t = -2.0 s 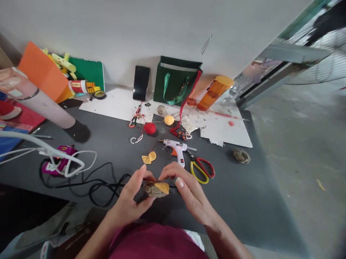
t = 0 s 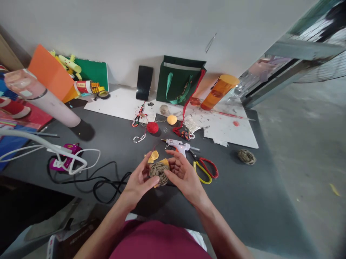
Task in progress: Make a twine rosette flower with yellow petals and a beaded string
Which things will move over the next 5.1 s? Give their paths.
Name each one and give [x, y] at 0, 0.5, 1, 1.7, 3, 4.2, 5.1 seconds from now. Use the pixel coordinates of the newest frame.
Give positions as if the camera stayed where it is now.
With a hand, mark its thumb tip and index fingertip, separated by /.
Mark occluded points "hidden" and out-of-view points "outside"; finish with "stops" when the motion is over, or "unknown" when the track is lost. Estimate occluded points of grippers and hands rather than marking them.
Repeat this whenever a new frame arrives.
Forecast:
twine rosette with yellow petals: [159, 173] [165, 171] [159, 176] [159, 174] [166, 177] stops
left hand: [157, 174]/[151, 152] [158, 181]/[152, 153] [157, 178]/[152, 151] [157, 180]/[152, 151] [122, 162]/[125, 152] [162, 176]/[159, 167] [153, 183]/[157, 179]
right hand: [164, 171]/[165, 153] [168, 167]/[170, 150] [161, 174]/[163, 153] [167, 177]/[164, 157] [170, 174]/[169, 152] [172, 172]/[173, 152] [174, 180]/[170, 172]

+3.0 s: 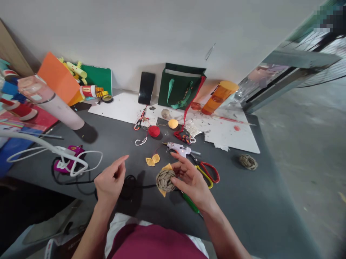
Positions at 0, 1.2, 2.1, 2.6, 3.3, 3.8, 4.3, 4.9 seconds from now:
twine rosette with yellow petals: [167, 180] [165, 181] [165, 181] [166, 186] [172, 178] [189, 181] [225, 198] [233, 204]
left hand: [124, 164]/[127, 155] [163, 179]/[160, 170] [154, 185]/[158, 182] [157, 188]/[162, 185] [170, 180]/[165, 171] [175, 173]/[174, 166] [198, 193]/[198, 197] [220, 206]/[230, 202]
right hand: [171, 178]/[170, 155] [172, 175]/[173, 155] [175, 183]/[171, 174] [174, 189]/[173, 181] [175, 182]/[183, 163] [197, 181]/[200, 167] [232, 196]/[236, 186] [257, 219]/[248, 205]

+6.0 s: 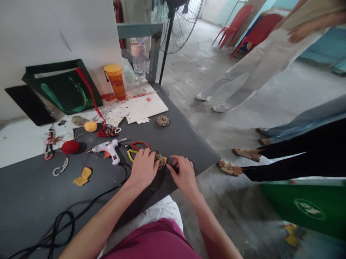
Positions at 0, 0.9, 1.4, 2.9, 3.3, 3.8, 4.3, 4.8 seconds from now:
twine rosette with yellow petals: [159, 161] [144, 176] [141, 177] [135, 179] [137, 176] [145, 170] [157, 168] [158, 169]
left hand: [157, 160]/[155, 157] [145, 178]/[144, 167] [143, 183]/[145, 171] [139, 184]/[135, 165] [138, 183]/[135, 160] [142, 173]/[140, 160] [150, 167]/[153, 157] [142, 176]/[139, 190]
right hand: [171, 164]/[171, 165] [162, 175]/[158, 169] [155, 165]/[151, 167] [145, 171]/[142, 166] [137, 177]/[139, 170] [144, 169]/[146, 165] [158, 165]/[162, 166] [171, 177]/[170, 175]

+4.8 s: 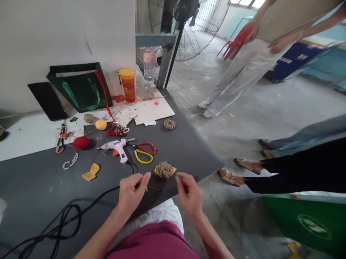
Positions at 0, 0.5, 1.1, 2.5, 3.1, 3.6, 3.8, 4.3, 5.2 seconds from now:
left hand: [150, 175]/[146, 189] [151, 170]/[154, 168] [164, 187]/[168, 199] [156, 173]/[159, 174] [157, 162]/[157, 165] [161, 167]/[163, 164] [187, 198]/[192, 197] [185, 203]/[180, 212] [163, 184]/[165, 187]
right hand: [177, 178]/[176, 177] [170, 175]/[168, 169] [161, 197]/[160, 183] [168, 167]/[166, 171] [178, 179]/[177, 178] [195, 197]/[201, 206] [193, 215]/[198, 225] [177, 173]/[175, 175] [197, 201]/[201, 211]

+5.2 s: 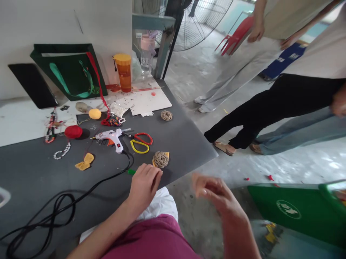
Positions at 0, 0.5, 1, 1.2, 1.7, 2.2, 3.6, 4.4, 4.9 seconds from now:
left hand: [159, 172]/[161, 175] [157, 174]/[155, 186] [155, 163]/[156, 165] [160, 164]/[163, 153] [160, 168]/[164, 151] [192, 198]/[199, 180] [124, 179]/[126, 190] [73, 163]/[82, 165] [69, 144]/[69, 146]
right hand: [192, 187]/[195, 196] [168, 161]/[169, 163] [177, 157]/[176, 163] [169, 158]/[170, 164] [175, 158]/[176, 165] [196, 191]/[188, 190] [146, 184]/[151, 189] [129, 143]/[127, 144] [102, 160]/[102, 166]

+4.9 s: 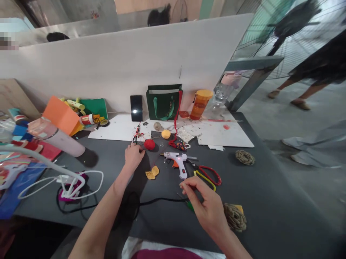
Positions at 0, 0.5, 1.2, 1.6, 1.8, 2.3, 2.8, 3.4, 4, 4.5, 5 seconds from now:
white beaded string: [140, 161] [141, 167] [149, 189] [160, 212] [164, 223] [157, 206] hidden hidden hidden [137, 192] [134, 186]
scissors with red and yellow handles: [205, 175] [205, 175] [205, 175] [205, 175] [205, 175] [205, 175] [205, 175] [205, 175] [203, 177] [203, 177] [229, 197]
left hand: [144, 151]/[144, 153] [141, 155]/[139, 159] [152, 176]/[154, 182] [166, 197]/[164, 206] [170, 206]/[168, 216] [159, 192]/[163, 199] [168, 193]/[169, 194] [166, 187]/[165, 190] [155, 180]/[153, 183] [150, 178]/[148, 178] [143, 173]/[140, 174]
right hand: [184, 185]/[182, 190] [147, 156]/[144, 162] [150, 168]/[151, 171] [166, 173]/[167, 179] [168, 172]/[170, 177] [172, 168]/[173, 171] [170, 174]/[172, 180] [169, 179]/[169, 184] [204, 175]/[204, 175] [215, 183]/[201, 170] [215, 199]/[208, 182]

